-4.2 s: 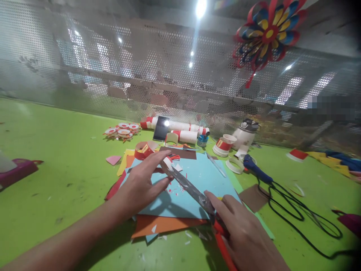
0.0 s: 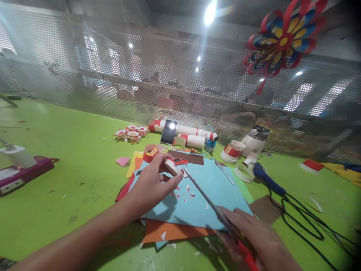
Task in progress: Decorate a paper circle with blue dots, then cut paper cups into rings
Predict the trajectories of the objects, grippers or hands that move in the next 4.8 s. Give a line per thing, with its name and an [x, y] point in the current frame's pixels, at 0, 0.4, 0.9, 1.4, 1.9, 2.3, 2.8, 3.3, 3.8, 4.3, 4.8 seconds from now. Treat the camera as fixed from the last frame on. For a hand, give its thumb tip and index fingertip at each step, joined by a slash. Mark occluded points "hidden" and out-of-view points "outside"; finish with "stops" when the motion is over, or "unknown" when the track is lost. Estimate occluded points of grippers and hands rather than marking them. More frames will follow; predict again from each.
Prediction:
white paper cup base with red trim: [172, 168] [174, 170] [175, 172] [175, 174] stops
left hand: [182, 176]/[175, 162] [178, 179]/[178, 156] [176, 182]/[177, 156] [178, 185]/[175, 161] stops

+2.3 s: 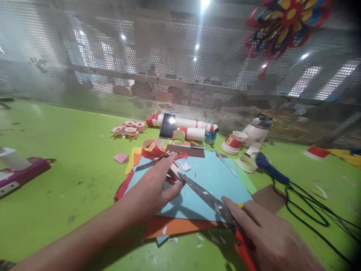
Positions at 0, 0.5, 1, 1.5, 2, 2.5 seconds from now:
right hand: [237, 223]/[223, 199] [235, 224]/[222, 198] [234, 227]/[222, 201] [234, 227]/[220, 202] [232, 228]/[220, 202] [233, 230]/[220, 203]

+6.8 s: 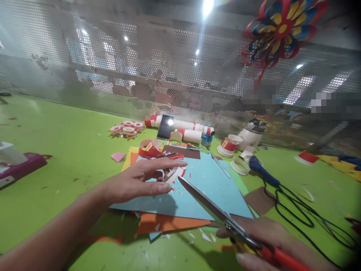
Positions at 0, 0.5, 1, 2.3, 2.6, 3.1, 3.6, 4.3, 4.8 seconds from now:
large scissors with red and yellow handles: hidden hidden hidden [234, 182] [216, 177] [219, 177] [211, 175] [215, 194] [212, 210]
white paper cup base with red trim: [175, 175] [175, 175] [170, 167] [178, 169] [183, 176] [197, 189] [199, 190] [173, 155] [173, 158]
left hand: [171, 188]/[185, 166] [171, 187]/[183, 168] [170, 175]/[176, 154] [182, 182]/[182, 157] [184, 193]/[186, 165] [193, 211]/[199, 170] [192, 179]/[211, 179] [166, 149]/[179, 143] [166, 155]/[179, 148]

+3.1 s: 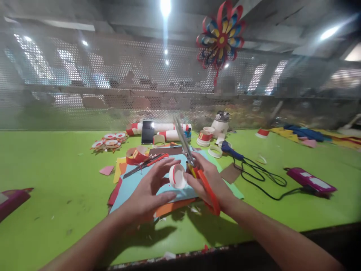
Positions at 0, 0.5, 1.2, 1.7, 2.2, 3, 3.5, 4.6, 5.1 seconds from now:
large scissors with red and yellow handles: [192, 163] [185, 163] [191, 176] [191, 188] [190, 188] [189, 187] [190, 187] [194, 184] [193, 187]
white paper cup base with red trim: [178, 176] [178, 176] [156, 156] [157, 158] [158, 160] [157, 160] [157, 161] [155, 163] [154, 163]
left hand: [176, 191]/[176, 162] [172, 170]/[185, 166] [149, 153]/[160, 145] [150, 157]/[160, 149] [154, 160]/[162, 150] [153, 161]/[162, 152] [154, 161]/[163, 153] [151, 169]/[162, 155] [149, 169]/[161, 156]
right hand: [185, 174]/[182, 155] [185, 170]/[175, 147] [187, 183]/[186, 185] [185, 193]/[187, 200] [182, 196]/[185, 202] [182, 196]/[186, 202] [182, 197]/[190, 204] [190, 190]/[195, 208] [193, 194]/[195, 209]

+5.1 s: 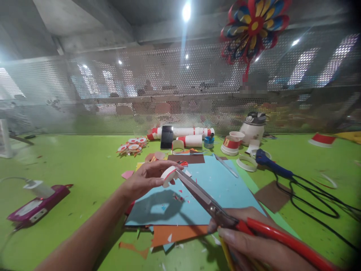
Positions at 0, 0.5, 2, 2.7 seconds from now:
right hand: [218, 226]/[221, 246] [219, 229]/[224, 256] [217, 226]/outside [218, 225]/outside

